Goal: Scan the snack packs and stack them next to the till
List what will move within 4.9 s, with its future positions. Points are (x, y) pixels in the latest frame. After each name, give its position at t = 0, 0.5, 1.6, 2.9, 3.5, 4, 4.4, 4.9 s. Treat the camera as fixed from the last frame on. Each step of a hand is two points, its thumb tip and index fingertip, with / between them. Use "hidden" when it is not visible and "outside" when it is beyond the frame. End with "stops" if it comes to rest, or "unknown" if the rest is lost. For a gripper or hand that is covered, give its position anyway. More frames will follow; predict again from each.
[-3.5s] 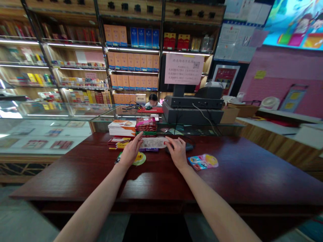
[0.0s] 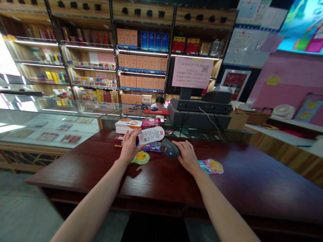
green panda snack pack: (150, 136) (149, 135) (150, 136) (152, 135) (160, 140) (162, 142) (158, 142) (161, 141)
black handheld barcode scanner: (174, 149) (166, 153) (169, 150) (179, 153) (177, 154) stops
left hand: (143, 142)/(141, 132) (143, 142)/(140, 132) (143, 142)/(141, 133) (145, 143)/(142, 134) (151, 146)/(149, 138) (153, 150)/(151, 139) (148, 145)/(147, 135) (148, 144)/(147, 133)
right hand: (180, 153)/(172, 142) (174, 156)/(166, 148) (177, 154)/(169, 144) (190, 156)/(180, 145) (182, 147)/(177, 136) (179, 146)/(175, 141) (175, 147)/(171, 145) (178, 144)/(175, 145)

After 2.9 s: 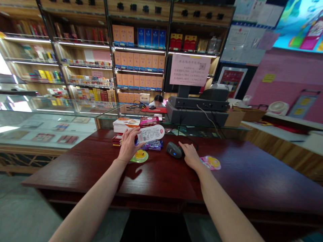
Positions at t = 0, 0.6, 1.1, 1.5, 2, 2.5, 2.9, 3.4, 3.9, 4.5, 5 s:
green panda snack pack: (150, 134) (159, 138) (160, 140) (157, 140) (160, 139) (160, 140) (160, 140) (159, 141) (159, 142) (158, 141) (146, 144)
left hand: (143, 141)/(140, 132) (149, 145)/(147, 136) (151, 148)/(149, 137) (146, 143)/(145, 133) (147, 142)/(145, 132) (147, 142)/(146, 132) (148, 144)/(148, 132) (150, 147)/(146, 129) (150, 149)/(148, 133) (148, 148)/(147, 133) (138, 152)/(136, 137)
right hand: (188, 154)/(179, 143) (181, 145)/(176, 134) (177, 144)/(173, 139) (174, 145)/(170, 143) (176, 142)/(174, 143) (174, 144)/(174, 135) (169, 147)/(172, 135) (168, 148)/(171, 136) (169, 148)/(171, 136) (168, 148)/(170, 137) (156, 151)/(158, 139)

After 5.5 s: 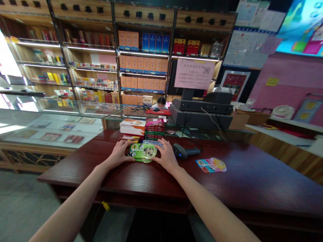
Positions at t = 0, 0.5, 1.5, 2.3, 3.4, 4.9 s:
pink and blue snack pack: (211, 165) (211, 165) (211, 165) (211, 165) (211, 165) (216, 154)
left hand: (134, 159)/(134, 143) (132, 161)/(133, 146) (133, 158)/(133, 144) (150, 143)/(150, 139) (192, 151)/(195, 148) (204, 160)/(209, 147)
right hand: (151, 157)/(154, 146) (149, 160)/(152, 150) (151, 158)/(153, 148) (172, 149)/(168, 143) (210, 155)/(206, 150) (215, 156)/(220, 145)

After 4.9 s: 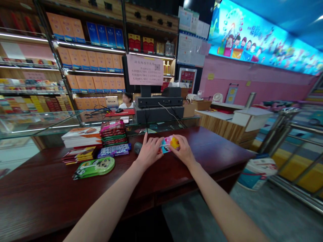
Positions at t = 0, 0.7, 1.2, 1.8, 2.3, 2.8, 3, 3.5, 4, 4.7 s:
pink and blue snack pack: (169, 144) (143, 142) (128, 143) (121, 145) (124, 146) (124, 144) (125, 146) (126, 146) (124, 147) (115, 142)
left hand: (162, 152)/(164, 139) (134, 149)/(138, 137) (118, 151)/(121, 138) (112, 154)/(108, 140) (112, 155)/(112, 148) (114, 154)/(105, 138) (115, 153)/(108, 138) (116, 155)/(111, 140) (116, 156)/(112, 140) (107, 152)/(99, 138)
right hand: (170, 146)/(173, 135) (152, 147)/(152, 134) (140, 148)/(138, 134) (134, 150)/(131, 137) (137, 151)/(132, 142) (138, 145)/(137, 140) (138, 144)/(137, 139) (139, 144)/(137, 138) (139, 144)/(137, 137) (154, 151)/(146, 142)

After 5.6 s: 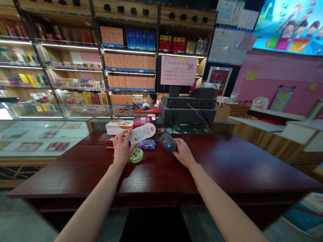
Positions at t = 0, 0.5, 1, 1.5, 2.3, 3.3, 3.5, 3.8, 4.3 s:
black handheld barcode scanner: (170, 143) (161, 148) (155, 151) (154, 153) (169, 148) (173, 149) stops
right hand: (173, 148)/(170, 140) (165, 153)/(161, 138) (164, 155)/(156, 141) (163, 156)/(155, 143) (177, 150)/(170, 140) (182, 152)/(173, 141) (182, 151)/(173, 141) (184, 144)/(177, 136) (167, 135)/(166, 130)

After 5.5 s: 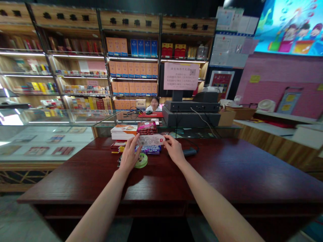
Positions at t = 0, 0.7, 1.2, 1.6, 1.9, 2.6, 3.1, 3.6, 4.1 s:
pink and blue snack pack: (152, 140) (143, 139) (135, 147) (133, 153) (133, 155) (133, 157) stops
left hand: (141, 146)/(139, 134) (129, 140)/(130, 136) (121, 145)/(120, 144) (119, 151)/(119, 150) stops
right hand: (164, 142)/(162, 138) (156, 140)/(155, 139) (146, 152)/(145, 143) (143, 158)/(142, 147) (142, 161)/(140, 149) (144, 161)/(141, 147) (144, 161)/(141, 147) (146, 160)/(142, 147) (154, 158)/(146, 145)

